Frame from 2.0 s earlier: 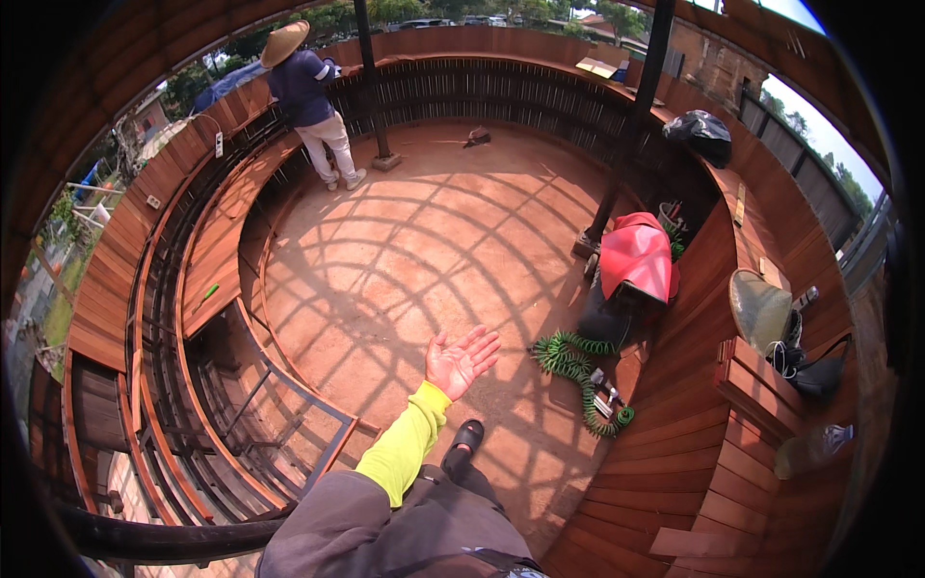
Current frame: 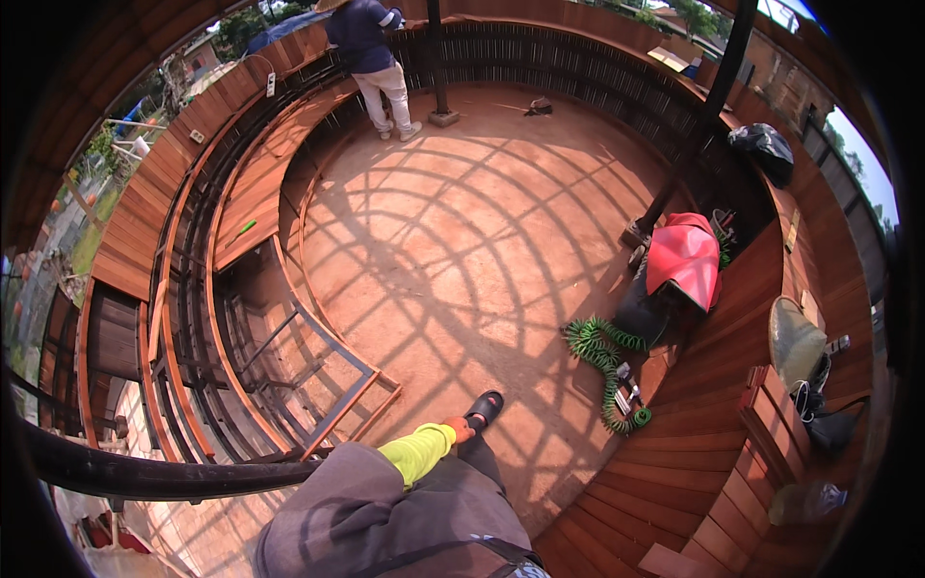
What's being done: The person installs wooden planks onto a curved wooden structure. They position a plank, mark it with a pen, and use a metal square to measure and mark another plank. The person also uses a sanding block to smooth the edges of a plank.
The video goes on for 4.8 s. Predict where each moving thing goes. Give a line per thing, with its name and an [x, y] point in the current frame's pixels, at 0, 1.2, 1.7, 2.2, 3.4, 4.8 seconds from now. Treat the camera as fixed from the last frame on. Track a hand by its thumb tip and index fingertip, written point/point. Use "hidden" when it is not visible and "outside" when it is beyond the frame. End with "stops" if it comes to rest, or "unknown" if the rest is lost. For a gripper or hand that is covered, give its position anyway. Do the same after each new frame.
left hand: [476, 433]/[466, 435] [465, 405]/[455, 416] [471, 434]/[457, 435] [470, 436]/[455, 435] [478, 361]/[471, 377] [472, 56]/[548, 41]

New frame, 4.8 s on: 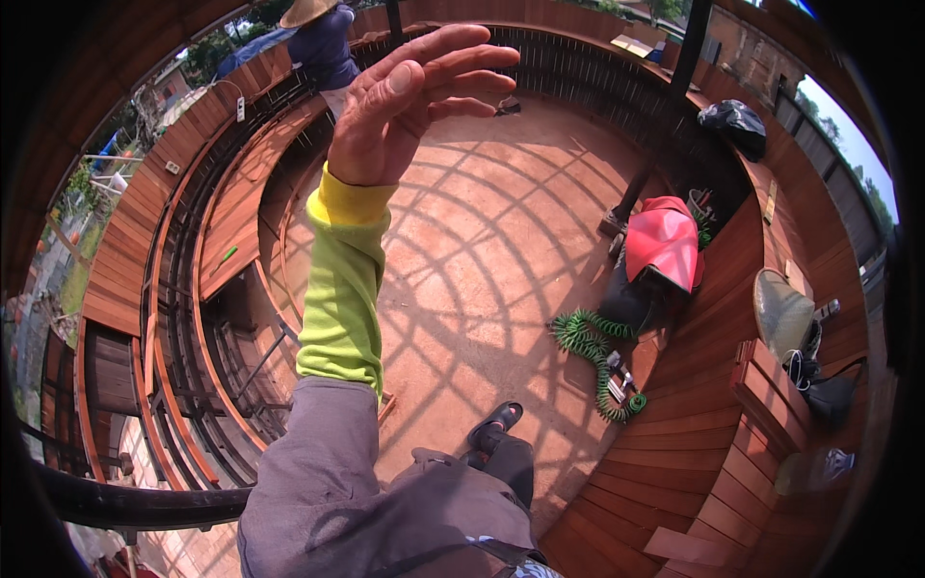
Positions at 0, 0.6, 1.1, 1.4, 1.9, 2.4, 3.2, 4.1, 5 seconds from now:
reddish-brown wooden plank: [697, 548] [697, 548] [697, 548] [697, 548] [697, 548] [697, 548] [701, 546] [712, 545] [728, 536]
short dark pencil: hidden hidden outside outside outside [601, 566] outside outside outside
left hand: [384, 79]/[467, 47] [523, 463]/[517, 452] [597, 430]/[587, 426] [626, 441]/[620, 437] [614, 391]/[608, 393] [626, 396]/[621, 397] [675, 509]/[656, 517] [682, 507]/[670, 506] [703, 483]/[694, 476]
right hand: outside outside outside outside outside [608, 560]/[608, 568] outside outside outside

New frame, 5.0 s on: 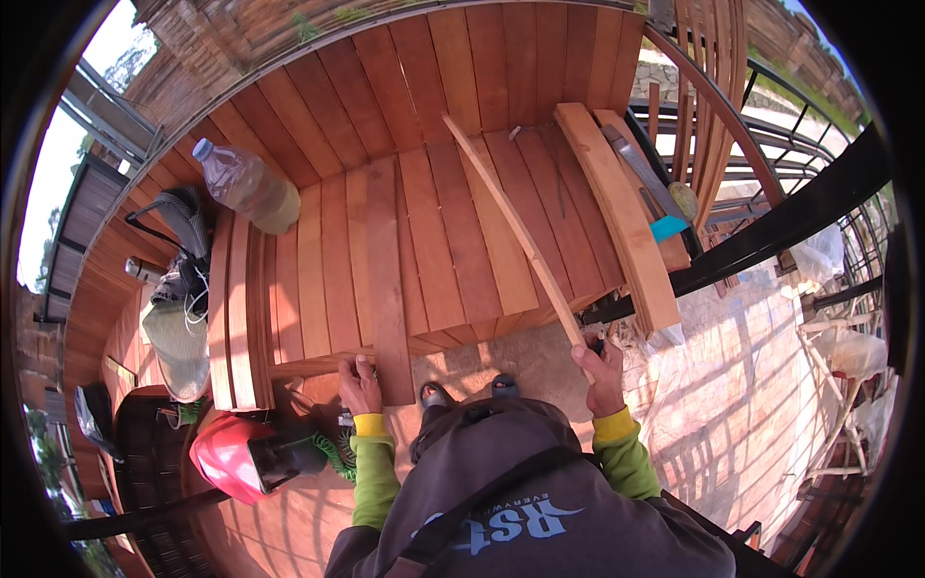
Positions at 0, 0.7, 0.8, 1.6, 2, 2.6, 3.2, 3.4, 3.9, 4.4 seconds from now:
light tan wooden plank: [516, 231] [438, 238] [434, 231] [452, 257] [467, 268] [482, 297] [487, 296] [490, 292] [487, 292] [498, 295]
short dark pencil: [597, 345] hidden hidden hidden [609, 264] [542, 200] [551, 191] [548, 217] [583, 192] [592, 209]
left hand: [362, 354]/[365, 359] [487, 260]/[480, 246] [500, 275]/[487, 253] [512, 319]/[510, 301] [523, 333]/[523, 314] [519, 353]/[524, 330] [509, 352]/[520, 331] [509, 353]/[520, 333] [506, 360]/[525, 349] [511, 361]/[522, 338]
right hand: [577, 351]/[578, 343] [547, 393]/[559, 348] [548, 383]/[563, 342] [576, 344]/[567, 342] [581, 249]/[572, 234] [502, 209]/[485, 223] [526, 197]/[509, 229] [539, 173]/[505, 213] [536, 207]/[529, 202] [561, 193]/[524, 204]

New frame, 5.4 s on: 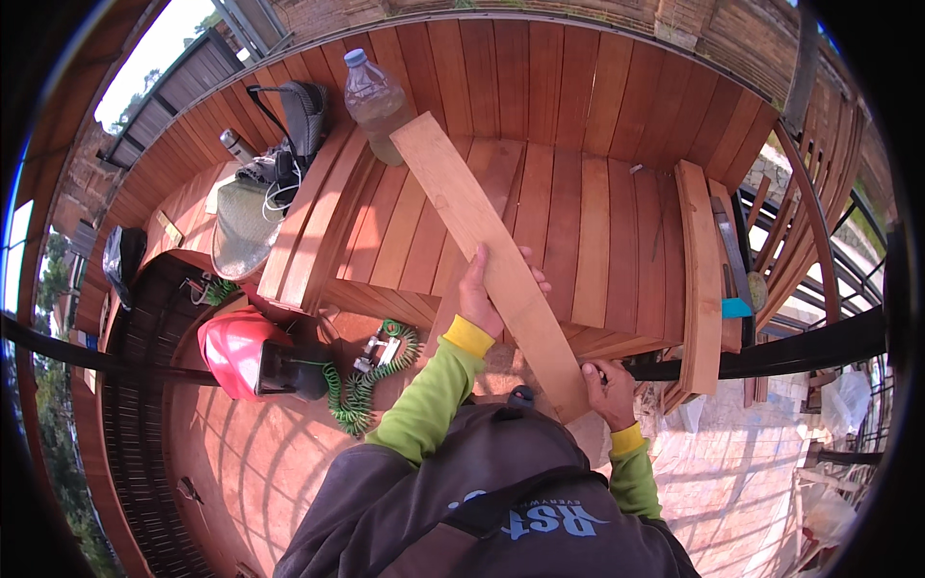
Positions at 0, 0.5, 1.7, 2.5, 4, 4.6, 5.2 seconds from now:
light tan wooden plank: [499, 263] [480, 267] [582, 276] [581, 259] [585, 268] stops
reddish-brown wooden plank: [460, 272] [460, 272] [460, 272] [460, 272] [460, 272] [460, 272] [480, 254]
short dark pencil: [601, 377] hidden [587, 391] [591, 360] [605, 415] [564, 450] [534, 438]
left hand: [475, 244]/[526, 253] [463, 258]/[489, 258] [574, 309]/[577, 319] [568, 322]/[567, 330] [454, 391]/[454, 392] [425, 328]/[436, 341] [442, 310]/[453, 321]
right hand: [588, 366]/[589, 364] [558, 363]/[564, 378] [580, 380]/[574, 382] [586, 349]/[579, 355] [628, 379]/[612, 388] [556, 445]/[553, 441] [526, 433]/[525, 432]

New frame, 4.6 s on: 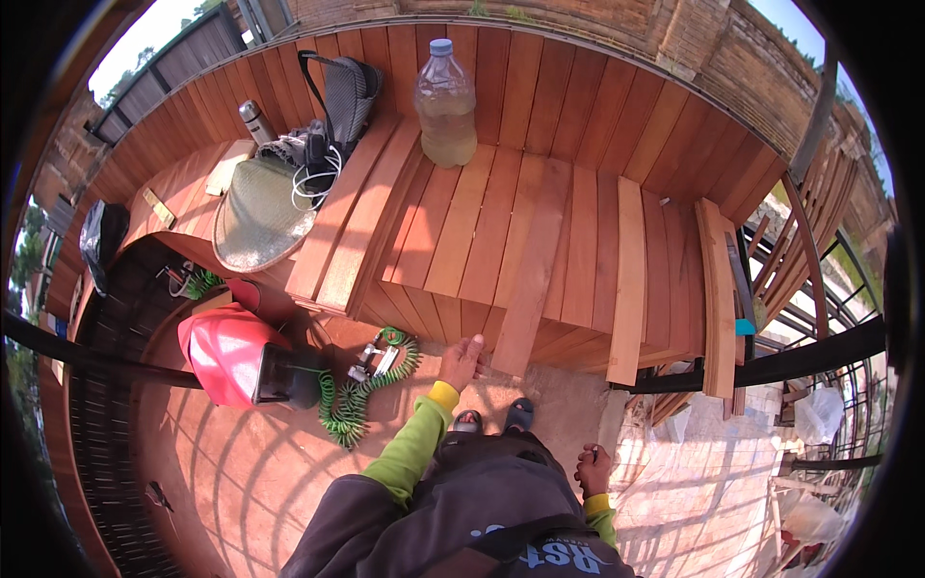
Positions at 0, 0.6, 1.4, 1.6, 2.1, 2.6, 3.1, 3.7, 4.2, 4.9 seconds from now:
reddish-brown wooden plank: [535, 267] [534, 265] [534, 266] [565, 271] [623, 295] [636, 286] [634, 278] [630, 278] [629, 281] [628, 286]
short dark pencil: [594, 455] [575, 444] [569, 445] [582, 442] [622, 424] [628, 394] [625, 384] [623, 382] [622, 384] [632, 392]
left hand: [478, 335]/[483, 350] [497, 318]/[502, 330] [521, 313]/[519, 315] [545, 330]/[542, 333] [611, 345]/[603, 348] [618, 323]/[605, 327] [619, 316]/[607, 323] [616, 325]/[602, 318] [588, 382]/[598, 325] [601, 384]/[605, 326]
right hand: [587, 451]/[583, 447] [568, 439]/[565, 439] [566, 436]/[564, 437] [578, 432]/[574, 432] [614, 416]/[623, 398] [621, 386]/[640, 361] [617, 375]/[636, 353] [613, 375]/[629, 352] [612, 378]/[624, 360] [629, 384]/[627, 380]

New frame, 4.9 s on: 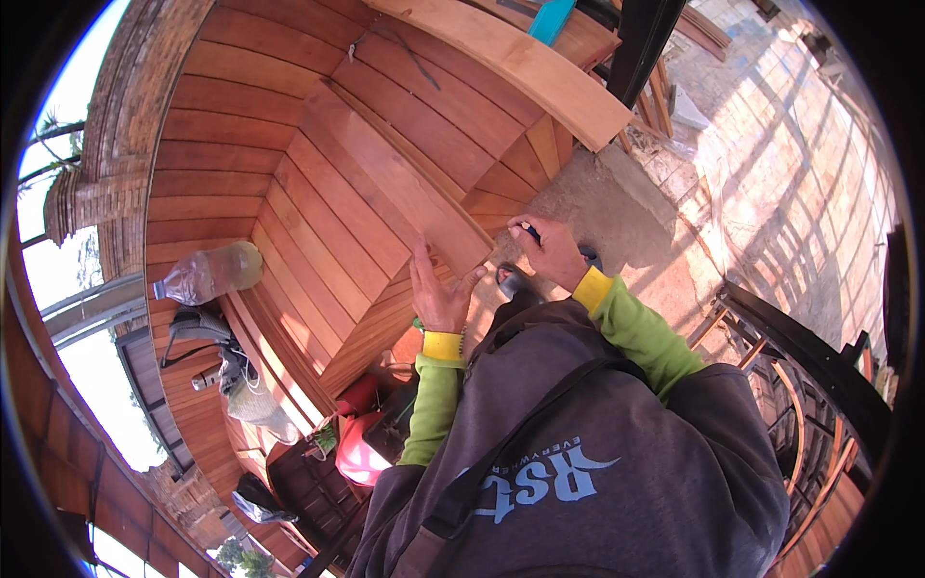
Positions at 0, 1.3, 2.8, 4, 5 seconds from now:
reddish-brown wooden plank: [397, 176] [395, 168] [451, 107] stops
metal try square with teal handle: [548, 20] [548, 20] [548, 20] outside [448, 423]
short dark pencil: [530, 231] [488, 219] [671, 137] outside [542, 210]
left hand: [485, 271]/[420, 237] [488, 262]/[422, 230] [527, 314]/[512, 298] [534, 301]/[524, 298] [434, 436]/[455, 430]
right hand: [514, 233]/[513, 226] [466, 223]/[473, 234] [651, 121]/[643, 127] outside [523, 216]/[524, 222]

